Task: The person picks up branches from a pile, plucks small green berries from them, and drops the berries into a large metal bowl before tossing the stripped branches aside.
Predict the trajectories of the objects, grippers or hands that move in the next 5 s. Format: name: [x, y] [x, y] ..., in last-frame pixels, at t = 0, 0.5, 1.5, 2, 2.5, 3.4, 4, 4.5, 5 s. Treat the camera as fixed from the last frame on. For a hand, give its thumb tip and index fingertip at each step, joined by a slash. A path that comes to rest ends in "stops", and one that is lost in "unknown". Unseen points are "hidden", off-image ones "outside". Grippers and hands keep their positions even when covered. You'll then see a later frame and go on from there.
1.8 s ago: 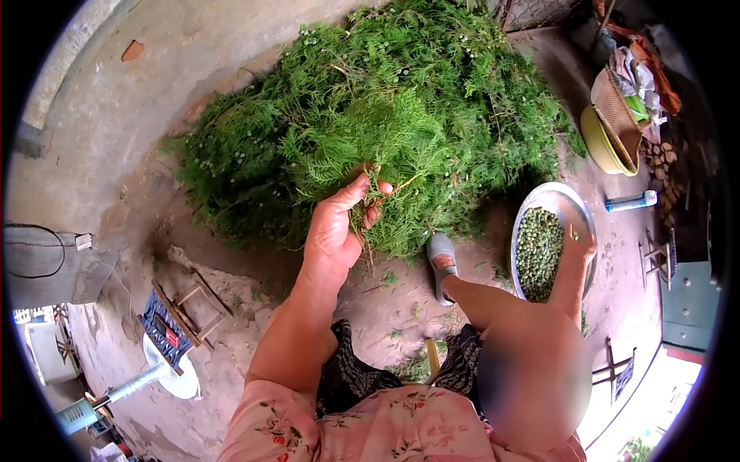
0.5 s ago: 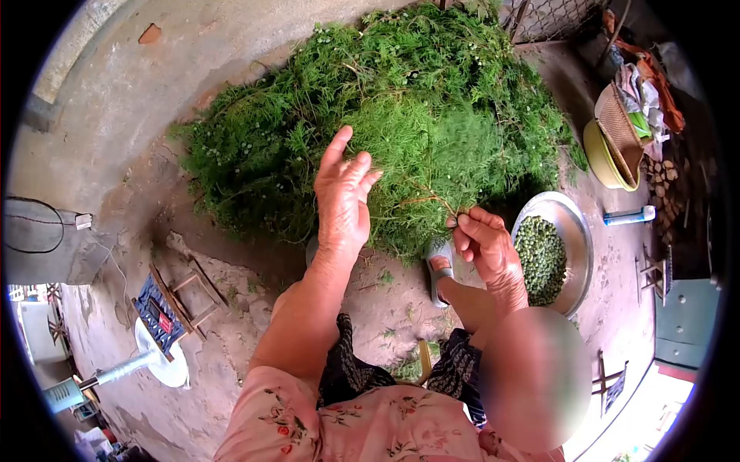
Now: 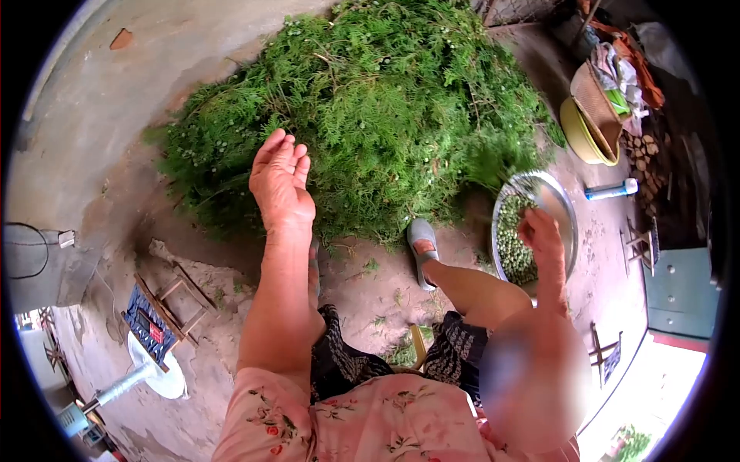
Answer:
feathery green cypress sprig: [504, 167] [534, 363] hidden hidden hidden hidden hidden hidden hidden
large cypress branch with thick stem: hidden hidden [347, 87] [366, 97] [343, 133] [325, 127] hidden hidden hidden
cypress sprig with green berries: hidden hidden hidden hidden hidden hidden [384, 90] [356, 109] [337, 122]
left hand: [286, 140]/[280, 133] [260, 154]/[256, 147] [287, 181]/[291, 171] [306, 182]/[309, 171] [275, 170]/[273, 159] [270, 164]/[271, 153] [313, 151]/[312, 142] [327, 144]/[330, 137] [347, 149]/[347, 142]
right hand: [533, 214]/[526, 219] [570, 368]/[568, 370] [371, 113]/[371, 74] [405, 112]/[396, 89] [383, 186]/[376, 159] [388, 145]/[381, 131] [385, 119]/[394, 115] [400, 119]/[394, 115] [369, 141]/[362, 133]

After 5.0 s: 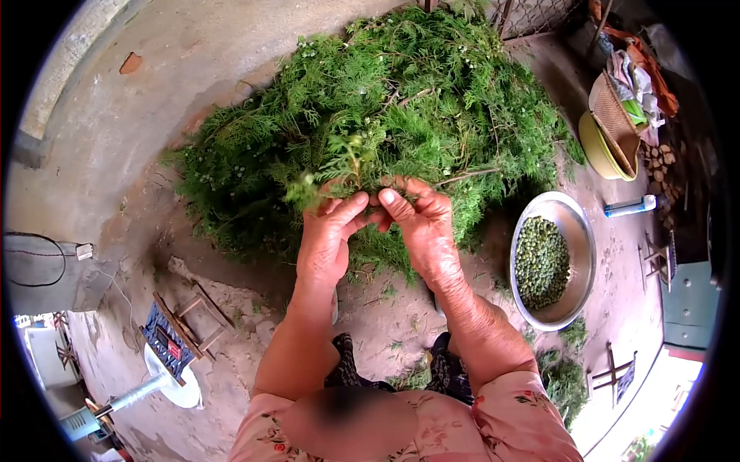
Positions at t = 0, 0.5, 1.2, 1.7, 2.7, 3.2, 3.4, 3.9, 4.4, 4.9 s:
cypress sprig with green berries: [353, 171] [337, 183] [339, 183] [313, 190] [324, 192] [322, 194] [327, 195] [344, 192] [360, 200] [360, 205]
left hand: [363, 198]/[364, 190] [308, 189]/[303, 177] [307, 176]/[335, 181] [299, 183]/[300, 176] [325, 187]/[317, 180] [308, 186]/[304, 180] [323, 189]/[316, 183] [365, 204]/[364, 196] [387, 215]/[381, 198] [396, 220]/[394, 223]
right hand: [385, 193]/[378, 183] [431, 166]/[430, 159] [388, 221]/[382, 203] [369, 256]/[357, 244] [383, 235]/[361, 203] [407, 197]/[411, 184] [431, 177]/[431, 171] [409, 187]/[405, 176] [411, 186]/[410, 176] [405, 194]/[405, 182]

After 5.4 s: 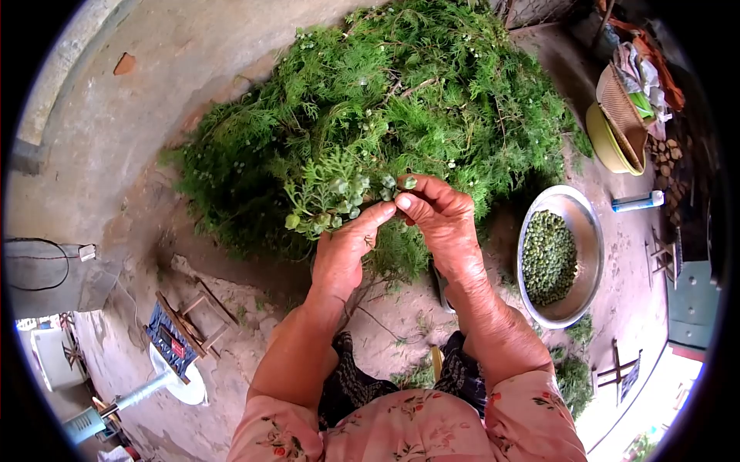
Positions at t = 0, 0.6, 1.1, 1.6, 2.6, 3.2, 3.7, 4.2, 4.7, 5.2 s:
left hand: [385, 206]/[385, 213] [373, 199]/[376, 200] [384, 211]/[383, 208] [402, 215]/[402, 209] [395, 215]/[385, 204] [397, 213]/[396, 210] [394, 216]/[385, 206] [387, 208]/[389, 208] [397, 222]/[397, 214] [388, 210]/[392, 211]
right hand: [401, 200]/[399, 183] [421, 184]/[410, 170] [421, 179]/[407, 181] [431, 181]/[416, 189] [411, 196]/[403, 187] [423, 188]/[412, 193] [402, 209]/[406, 194] [424, 188]/[415, 195] [414, 197]/[402, 199] [407, 204]/[407, 206]

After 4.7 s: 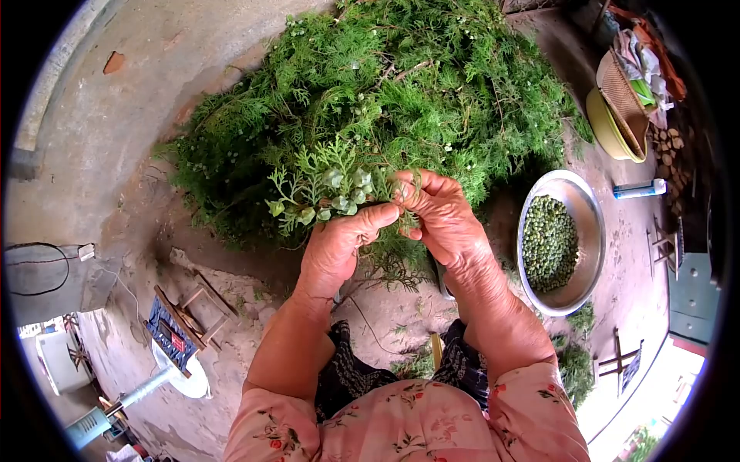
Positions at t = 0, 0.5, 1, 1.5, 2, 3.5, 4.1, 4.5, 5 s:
cypress sprig with green berries: [345, 196] [340, 196] [332, 197] [348, 181] [356, 178] [353, 176] [382, 191] [367, 183] [359, 176]
handful of small green berries: [418, 193] [429, 190] [439, 187] hidden hidden [414, 213] hidden hidden hidden
left hand: [386, 206]/[387, 197] [377, 194]/[382, 194] [370, 189]/[369, 207] [379, 190]/[376, 182] [384, 191]/[381, 180] [378, 188]/[379, 191] [397, 200]/[397, 201] [382, 193]/[386, 205] [373, 187]/[379, 196]
right hand: [403, 179]/[391, 182] [396, 187]/[397, 189] [441, 158]/[433, 154] [400, 181]/[391, 168] [398, 179]/[392, 181] [407, 177]/[401, 181] [398, 178]/[396, 177] [413, 169]/[403, 185] [392, 187]/[388, 179]

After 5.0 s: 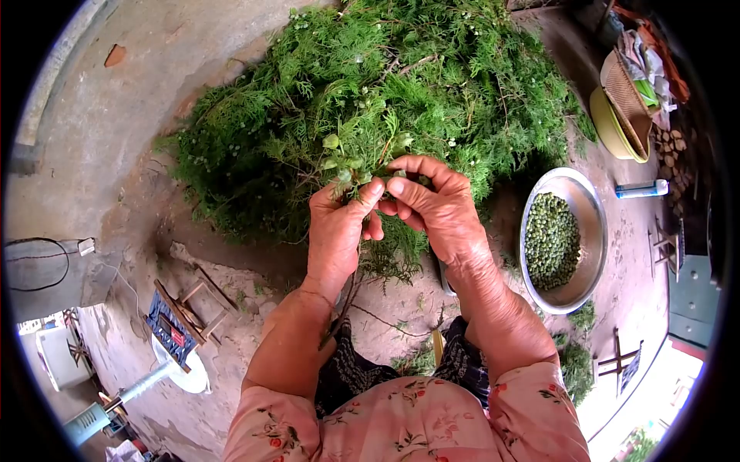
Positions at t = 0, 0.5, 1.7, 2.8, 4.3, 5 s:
cypress sprig with green berries: [364, 167] [364, 165] [386, 185] [442, 216] [314, 418] [313, 392]
left hand: [378, 179]/[384, 189] [377, 182]/[380, 192] [392, 189]/[400, 200] [458, 230]/[458, 238] [291, 416]/[306, 412] [288, 404]/[310, 401]
right hand: [398, 179]/[394, 171] [407, 174]/[397, 178] [489, 154]/[474, 158] [590, 210]/[584, 201] [454, 352]/[447, 355] [375, 393]/[376, 394]

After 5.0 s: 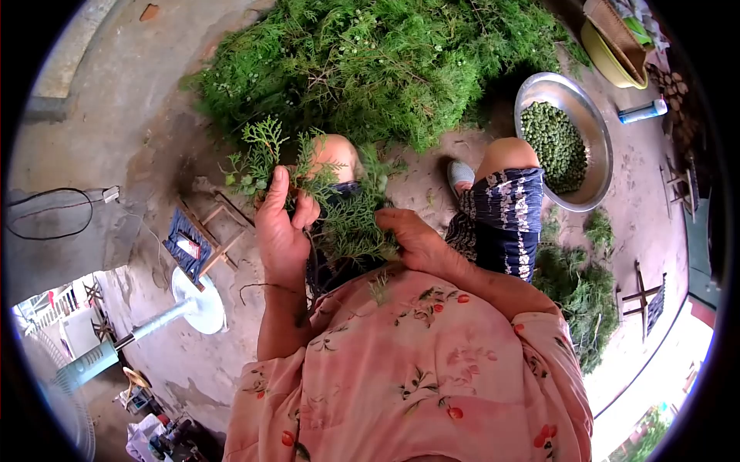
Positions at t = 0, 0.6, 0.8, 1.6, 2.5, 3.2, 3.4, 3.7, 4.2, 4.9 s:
cypress sprig with green berries: [306, 191] [357, 163] [354, 162] [381, 169] [411, 179] [414, 176] [416, 171] [425, 179] [431, 182] [443, 195]
left hand: [276, 169]/[299, 175] [380, 168]/[367, 160] [387, 170]/[375, 167] [411, 185]/[406, 182] [431, 206]/[435, 207] [433, 194]/[437, 184] [423, 183]/[425, 178] [429, 187]/[432, 183] [435, 194]/[432, 203] [439, 207]/[430, 217]
right hand: [375, 222]/[376, 227] [388, 198]/[387, 196] [386, 202]/[387, 199] [417, 169]/[414, 164] [623, 152]/[609, 140] [441, 193]/[441, 181] [441, 193]/[442, 186] [429, 187]/[437, 164] [449, 170]/[444, 181] [492, 162]/[478, 157]

